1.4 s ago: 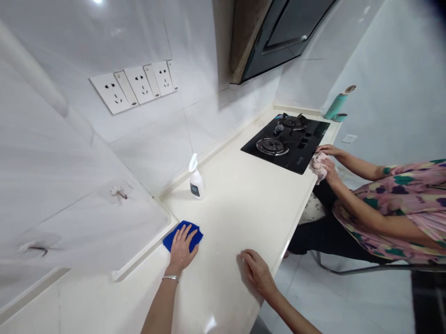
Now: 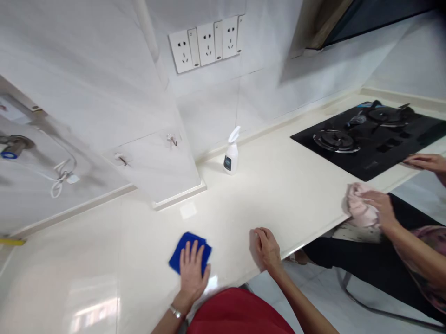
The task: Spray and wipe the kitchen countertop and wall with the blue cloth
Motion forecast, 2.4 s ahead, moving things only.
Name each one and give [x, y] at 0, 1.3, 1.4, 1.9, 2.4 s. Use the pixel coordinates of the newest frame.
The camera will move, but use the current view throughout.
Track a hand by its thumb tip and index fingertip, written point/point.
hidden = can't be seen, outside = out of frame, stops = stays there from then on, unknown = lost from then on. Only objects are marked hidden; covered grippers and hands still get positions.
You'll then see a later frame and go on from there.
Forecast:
blue cloth: [190, 255] outside [91, 332] [140, 223] [140, 195]
left hand: [206, 266]/[204, 247] [105, 324]/[88, 325] [109, 316]/[93, 315] [148, 219]/[144, 211] [147, 189]/[148, 186]
right hand: [259, 238]/[254, 231] [258, 240]/[255, 233] [258, 240]/[254, 233] [249, 251]/[246, 238] unknown

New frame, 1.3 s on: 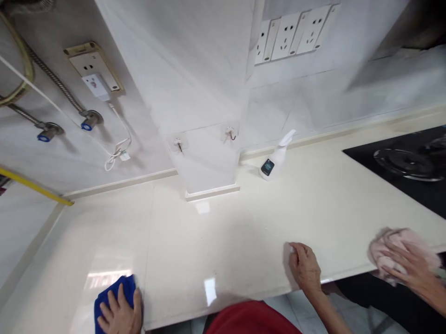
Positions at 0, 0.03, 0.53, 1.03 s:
blue cloth: [116, 302] [122, 294] [171, 207] [172, 182]
left hand: [135, 291]/[119, 287] [139, 285]/[124, 280] [179, 205]/[175, 197] [180, 177]/[180, 174]
right hand: [295, 253]/[290, 245] [294, 253]/[290, 245] [282, 261]/[280, 247] unknown

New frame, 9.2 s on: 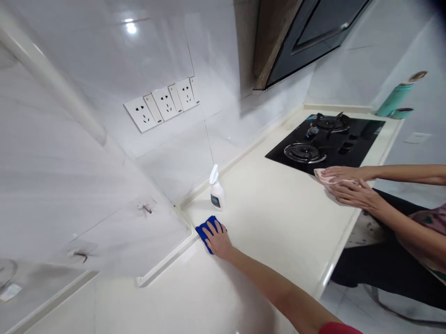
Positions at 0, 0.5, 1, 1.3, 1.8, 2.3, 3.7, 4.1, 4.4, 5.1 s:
blue cloth: [210, 234] [259, 293] [280, 270] [240, 309] [237, 312] outside outside outside [118, 294] [125, 274]
right hand: [205, 241]/[203, 229] [264, 310]/[249, 287] [269, 279]/[271, 256] [249, 325]/[238, 306] [289, 292]/[279, 287] [290, 299]/[281, 289] [276, 323]/[266, 315] [271, 326]/[265, 315] [268, 330]/[264, 315] [268, 327]/[264, 314]

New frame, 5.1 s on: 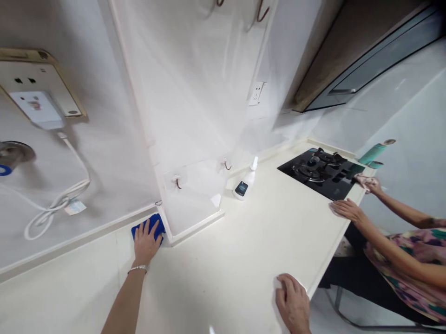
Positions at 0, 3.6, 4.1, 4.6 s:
blue cloth: [148, 230] hidden [247, 287] hidden

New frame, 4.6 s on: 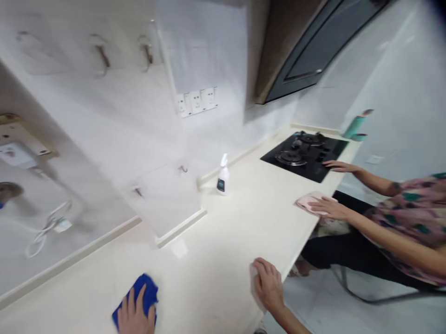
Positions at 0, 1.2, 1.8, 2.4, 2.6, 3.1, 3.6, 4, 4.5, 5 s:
blue cloth: hidden [137, 236] [156, 278] [224, 286] [216, 308] outside outside [106, 309] [100, 265] [102, 263]

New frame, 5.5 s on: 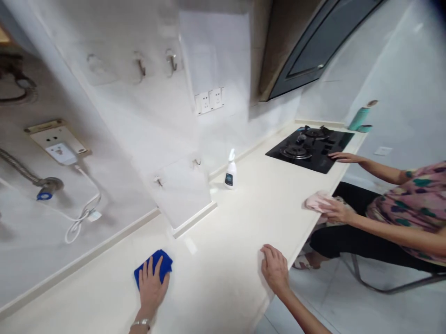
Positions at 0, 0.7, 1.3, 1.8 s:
blue cloth: [153, 270] [218, 296] [220, 292] [224, 279]
left hand: [164, 273]/[160, 259] [230, 308]/[226, 282] [231, 309]/[228, 282] [238, 292]/[233, 269]

